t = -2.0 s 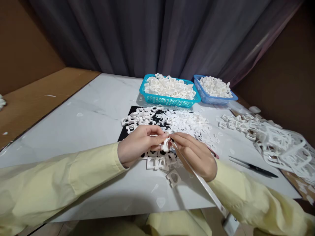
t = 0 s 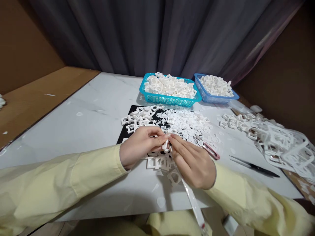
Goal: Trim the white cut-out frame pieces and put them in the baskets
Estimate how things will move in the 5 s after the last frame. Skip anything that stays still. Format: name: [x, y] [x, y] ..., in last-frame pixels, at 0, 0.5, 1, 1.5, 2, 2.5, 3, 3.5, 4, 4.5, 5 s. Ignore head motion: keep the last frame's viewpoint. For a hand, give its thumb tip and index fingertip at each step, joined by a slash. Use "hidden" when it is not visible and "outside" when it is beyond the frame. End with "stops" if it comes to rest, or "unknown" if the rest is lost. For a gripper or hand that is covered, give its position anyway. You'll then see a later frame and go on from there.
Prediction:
white-handled craft knife: [187, 187] [213, 161] [212, 165] [209, 173] [201, 179] [216, 167] [216, 163] [220, 152] [214, 134] [197, 132] [189, 138]
small white cut-out frame piece: [166, 145] [167, 145] [166, 145] [165, 146] [165, 146] [166, 147] [167, 146] [176, 142] [173, 137] [177, 143] [175, 156]
left hand: [176, 137]/[166, 144] [173, 136]/[167, 143] [172, 139]/[166, 145] [168, 139]/[168, 143] [169, 140]/[168, 144] [174, 139]/[168, 144] [175, 138]/[167, 145] [181, 137]/[177, 139] [176, 141]/[172, 138] [178, 146]/[178, 151] [174, 160]/[175, 160]
right hand: [177, 158]/[172, 156] [181, 147]/[183, 151] [180, 151]/[181, 157] [182, 153]/[176, 155] [183, 150]/[169, 143] [183, 152]/[183, 158] [183, 150]/[183, 155] [184, 144]/[181, 147] [183, 138]/[185, 141] [183, 140]/[187, 143] [180, 147]/[180, 150]

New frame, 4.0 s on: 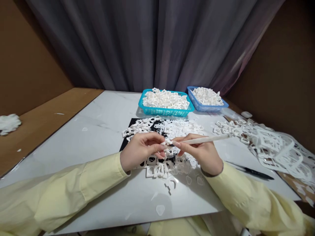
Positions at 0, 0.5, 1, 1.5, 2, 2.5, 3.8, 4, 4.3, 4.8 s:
white-handled craft knife: [201, 140] [187, 139] [181, 144] [221, 155] [214, 150] [201, 178] [199, 190] [200, 191] [197, 192] [196, 194]
pink-handled thread snips: hidden hidden hidden [204, 156] [205, 136] [185, 153] [177, 159] stops
small white cut-out frame piece: [167, 145] [170, 149] [168, 161] [167, 153] [167, 155] [170, 156] [170, 161] stops
left hand: [170, 148]/[167, 146] [170, 152]/[171, 156] [168, 164]/[169, 164] [167, 157]/[167, 161] [167, 161]/[168, 163] [170, 160]/[172, 160] [172, 167]/[177, 166] [171, 167]/[175, 166] [171, 168]/[175, 167] [172, 167]/[173, 169]
right hand: [175, 145]/[178, 148] [176, 147]/[180, 149] [173, 153]/[174, 156] [213, 143]/[208, 140] [211, 142]/[205, 138] [191, 161]/[184, 145] [184, 169]/[175, 154] [185, 171]/[176, 154] [184, 169]/[176, 154] [185, 172]/[176, 155]

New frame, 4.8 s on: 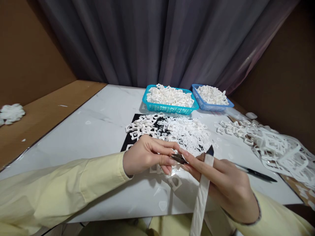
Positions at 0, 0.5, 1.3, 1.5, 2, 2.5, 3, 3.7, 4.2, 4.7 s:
white-handled craft knife: [203, 193] [202, 194] [227, 161] [265, 148] [258, 154] [239, 175] [238, 178] [224, 189] [213, 161] [243, 168]
pink-handled thread snips: [182, 159] [181, 158] [209, 148] [215, 152] stops
small white cut-out frame piece: [176, 159] [175, 159] [177, 157] [177, 157] [176, 155] [175, 152] [174, 152] [171, 150] [175, 152] [173, 148]
left hand: [178, 165]/[180, 167] [177, 165]/[180, 168] [177, 163]/[178, 168] [176, 163]/[177, 168] [178, 161]/[178, 165] [177, 159]/[177, 166] [176, 158]/[181, 158] [175, 155]/[178, 158] [175, 151]/[176, 152] [176, 152]/[179, 152]
right hand: [191, 171]/[183, 153] [193, 171]/[185, 154] [215, 146]/[212, 139] [233, 134]/[220, 128] [206, 151]/[224, 156] [193, 162]/[194, 169] [190, 160]/[193, 170] [185, 159]/[188, 170] [186, 137]/[191, 148] [194, 158]/[201, 162]

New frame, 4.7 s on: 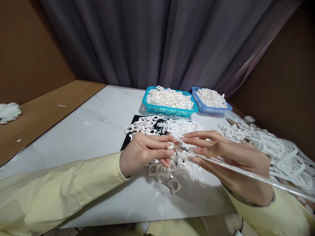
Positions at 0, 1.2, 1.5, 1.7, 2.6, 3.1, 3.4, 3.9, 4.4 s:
white-handled craft knife: [244, 172] [238, 184] [226, 172] [231, 164] [237, 190] [222, 194] [222, 193] [196, 195] [196, 188]
left hand: [176, 155]/[179, 155] [177, 156]/[175, 163] [178, 156]/[175, 162] [177, 155]/[177, 160] [175, 158]/[181, 153] [174, 155]/[182, 156] [174, 156]/[182, 155] [170, 152]/[179, 154] [172, 157]/[179, 156]
right hand: [194, 162]/[202, 166] [184, 158]/[183, 165] [184, 156]/[185, 161] [185, 154]/[190, 160] [188, 167]/[191, 175] [187, 168]/[194, 182] [186, 166]/[193, 182] [181, 164]/[173, 162] [182, 156]/[178, 154]

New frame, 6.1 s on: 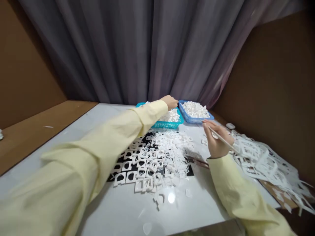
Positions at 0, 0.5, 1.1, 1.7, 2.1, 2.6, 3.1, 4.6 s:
white-handled craft knife: [220, 138] [221, 142] [209, 137] [199, 133] [204, 132] [185, 139] [186, 141] [186, 157]
small white cut-out frame piece: hidden hidden hidden hidden hidden hidden [177, 134] [167, 144]
left hand: [178, 109]/[179, 106] [185, 102]/[181, 100] [180, 140]/[181, 135] [182, 136]/[182, 133] [183, 139]/[181, 137] [159, 136]/[157, 141] [153, 146]/[155, 144] [170, 147]/[164, 141]
right hand: [205, 126]/[206, 127] [206, 126]/[205, 125] [197, 128]/[197, 126] [189, 129]/[187, 128] [188, 129]/[187, 128] [180, 135]/[181, 131] [177, 136]/[177, 133] [172, 145]/[169, 143]

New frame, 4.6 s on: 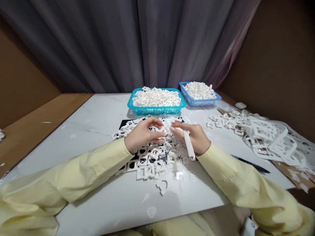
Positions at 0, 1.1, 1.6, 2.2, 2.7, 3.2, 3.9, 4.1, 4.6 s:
white-handled craft knife: [188, 143] [204, 147] [209, 138] [196, 135] [192, 136] [186, 140] [208, 144] [207, 147] [207, 147]
small white cut-out frame piece: [166, 130] [165, 135] [166, 137] [168, 141] [166, 147] [166, 149] [165, 144] [165, 144] [169, 135]
left hand: [169, 134]/[162, 128] [168, 131]/[159, 136] [168, 136]/[164, 139] [170, 139]/[165, 143] [172, 142]/[167, 147] [172, 144]/[167, 149] [170, 139]/[166, 144] [169, 139]/[166, 144] [171, 136]/[170, 137]
right hand: [171, 131]/[169, 130] [185, 127]/[175, 123] [180, 128]/[187, 128] [173, 146]/[175, 148] [173, 147]/[175, 151] [172, 156]/[172, 159] [177, 144]/[172, 146] [177, 144]/[171, 146] [177, 139]/[175, 141]

